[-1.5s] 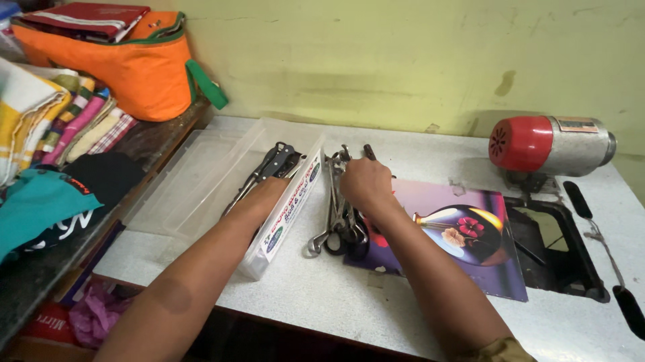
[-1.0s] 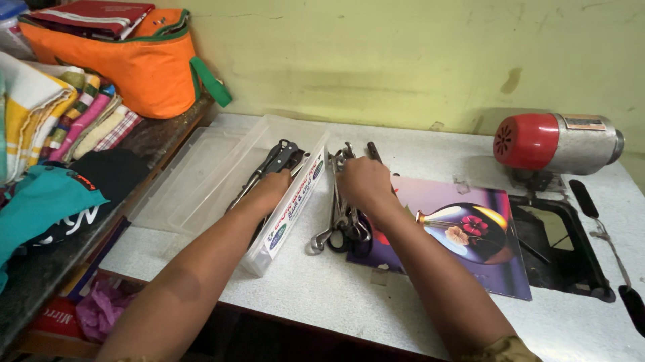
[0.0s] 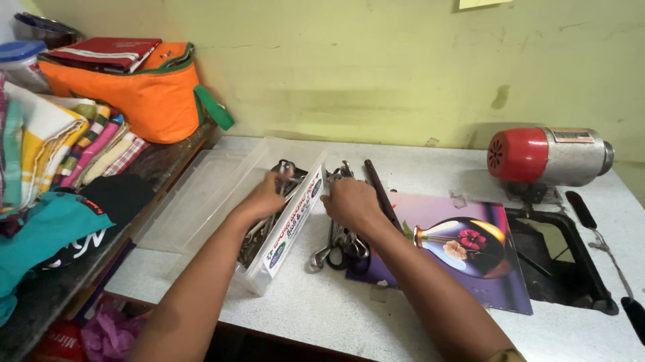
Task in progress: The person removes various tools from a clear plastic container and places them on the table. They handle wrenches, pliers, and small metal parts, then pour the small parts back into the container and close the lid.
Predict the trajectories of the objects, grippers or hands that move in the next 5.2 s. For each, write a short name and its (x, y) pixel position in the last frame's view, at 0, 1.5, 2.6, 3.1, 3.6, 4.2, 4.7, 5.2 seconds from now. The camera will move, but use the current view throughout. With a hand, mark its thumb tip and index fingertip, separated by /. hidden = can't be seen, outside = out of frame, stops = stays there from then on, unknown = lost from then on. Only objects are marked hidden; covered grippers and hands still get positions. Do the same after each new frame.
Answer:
small open-ended wrench: hidden hidden hidden hidden (259, 160) (324, 174) (351, 187) (356, 184)
left hand: (289, 199)/(282, 176) (264, 215)/(255, 208) (286, 219)/(284, 216) (286, 217)/(288, 206) (268, 155)/(264, 149) (277, 186)/(276, 180) (283, 211)/(281, 211) (288, 211)/(283, 213)
right hand: (322, 199)/(337, 201) (339, 196)/(351, 197) (337, 198)/(350, 197) (340, 198)/(350, 195) (313, 182)/(328, 156) (322, 178)/(329, 176) (337, 195)/(344, 189) (347, 196)/(350, 189)

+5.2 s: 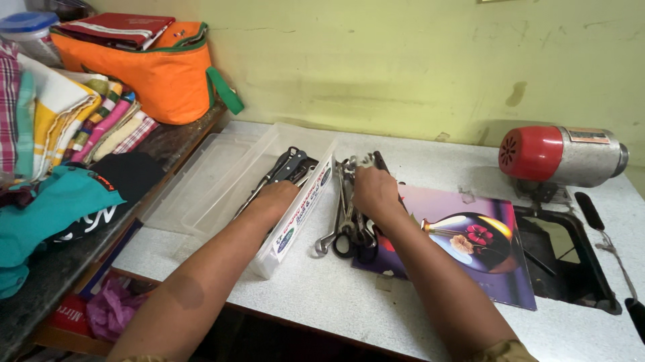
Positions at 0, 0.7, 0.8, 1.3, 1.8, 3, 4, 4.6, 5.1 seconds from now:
long dark metal bar: (389, 181) (419, 190) (419, 190) (404, 187) (396, 186) (397, 186) (396, 176) stops
open-ended steel wrench: hidden hidden hidden hidden hidden hidden (281, 158) (372, 136) (377, 179)
left hand: (299, 200)/(294, 202) (306, 195)/(305, 199) (305, 197)/(303, 199) (305, 196)/(303, 198) (302, 191)/(300, 188) (303, 196)/(302, 188) (272, 160)/(287, 147) (284, 174)/(287, 173) (278, 187)/(278, 176)
right hand: (359, 188)/(363, 181) (353, 184)/(366, 178) (366, 173)/(378, 168) (400, 181)/(405, 174) (386, 178)/(397, 169) (385, 179)/(397, 170) (321, 178)/(327, 155) (357, 136)/(359, 145) (365, 184)/(373, 187)

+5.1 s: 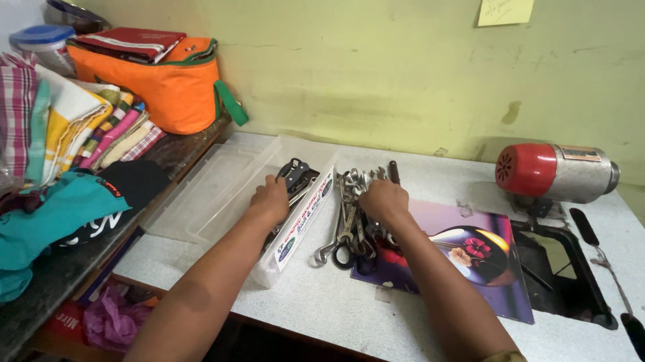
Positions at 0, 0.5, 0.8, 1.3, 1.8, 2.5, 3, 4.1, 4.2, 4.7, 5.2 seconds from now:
long dark metal bar: (396, 179) (401, 180) (421, 193) (456, 193) (456, 193) (456, 193) (444, 191) (399, 201) (393, 199) (401, 199) (407, 201)
black-handled knife: (289, 182) (283, 187) (275, 193) (284, 160) (372, 168) (358, 193) (357, 195) (349, 196) stops
left hand: (282, 194)/(282, 184) (277, 201)/(274, 187) (275, 191)/(274, 184) (281, 176)/(282, 155) (365, 175)/(367, 157) (357, 205)/(343, 181) (358, 209)/(344, 183) (360, 220)/(355, 203) stops
right hand: (367, 194)/(374, 197) (364, 193)/(371, 193) (367, 203)/(369, 197) (395, 213)/(383, 202) (401, 213)/(400, 204) (376, 185)/(384, 188) (436, 184)/(435, 168) (396, 197)/(400, 190) (386, 195)/(394, 179) (385, 190)/(396, 173) (391, 197)/(404, 179)

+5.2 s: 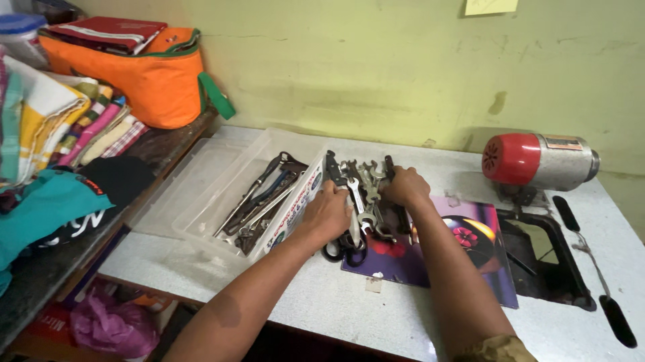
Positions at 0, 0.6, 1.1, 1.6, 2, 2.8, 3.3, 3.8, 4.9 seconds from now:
thin metal file: hidden hidden (261, 202) (261, 202) (256, 153) (369, 167) (362, 173) (363, 166) (363, 166)
shiny steel spanner: hidden hidden hidden hidden hidden hidden (284, 190) (278, 166) (368, 167)
left hand: (350, 209)/(345, 196) (329, 168)/(327, 164) (257, 187)/(252, 182) (258, 195)/(258, 190) (288, 156)/(292, 141) (301, 189)/(297, 201) (282, 196)/(278, 185) (274, 178)/(273, 175) (284, 190)/(282, 187)
right hand: (382, 189)/(394, 171) (338, 187)/(335, 159) (296, 214)/(281, 178) (300, 216)/(286, 180) (320, 161)/(301, 135) (373, 189)/(385, 180) (361, 190)/(379, 180) (353, 182)/(369, 165) (374, 188)/(378, 191)

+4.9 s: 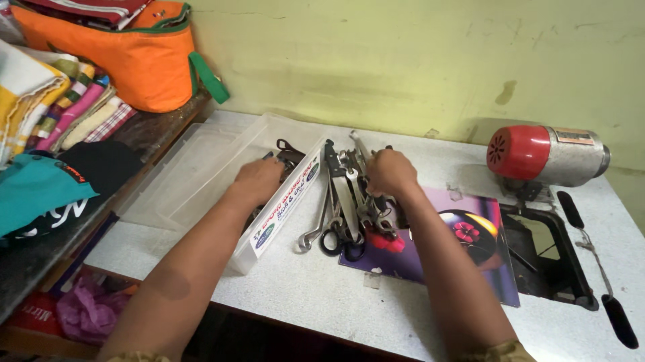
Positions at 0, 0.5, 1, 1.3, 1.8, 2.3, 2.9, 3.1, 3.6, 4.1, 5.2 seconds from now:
blue-handled pliers: (264, 166) (264, 166) (264, 166) (264, 166) (264, 166) (264, 166) (265, 169) (259, 160) (260, 134) (359, 135) (443, 174)
shiny steel spanner: (366, 157) (354, 165) hidden hidden hidden (355, 162) stops
thin dark metal rod: hidden hidden (269, 119) (289, 135) (327, 118) (389, 166) stops
left hand: (279, 179)/(277, 176) (286, 189)/(282, 190) (278, 129)/(274, 126) (295, 137)/(291, 132) (279, 146)/(279, 143) (262, 186)/(258, 178) (259, 180)/(257, 177) (255, 169)/(255, 166) (241, 123)/(252, 124) (339, 130)/(345, 130) (426, 240)/(426, 197)
right hand: (372, 179)/(376, 183) (359, 176)/(361, 176) (334, 167)/(340, 153) (304, 162)/(316, 126) (340, 143)/(345, 143) (396, 175)/(401, 171) (385, 181)/(393, 178) (389, 180)/(394, 176) (346, 165)/(349, 165) (374, 122)/(354, 138) (436, 169)/(442, 164)

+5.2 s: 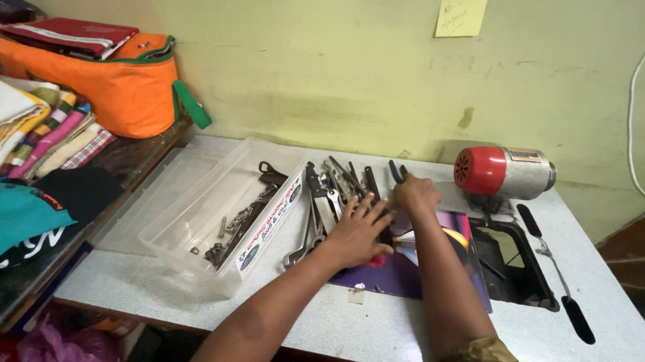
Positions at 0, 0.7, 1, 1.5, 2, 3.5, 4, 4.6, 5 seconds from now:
blue-handled pliers: (406, 189) (385, 195) (376, 192) stops
short dark metal punch: hidden hidden hidden hidden (256, 205) (332, 142) (355, 183) (330, 198) (330, 198)
left hand: (393, 252)/(391, 211) (357, 229)/(348, 193) (265, 196)/(264, 183) (249, 204)/(245, 198) (246, 210)/(249, 203) (290, 153)/(278, 126) (275, 171)/(280, 171) (255, 176)/(260, 165) (260, 172)/(262, 169)
right hand: (401, 185)/(406, 180) (383, 200)/(395, 183) (320, 189)/(328, 176) (281, 220)/(267, 216) (284, 225)/(270, 215) (333, 162)/(334, 171) (343, 197)/(350, 192) (272, 230)/(264, 225) (279, 234)/(273, 230)

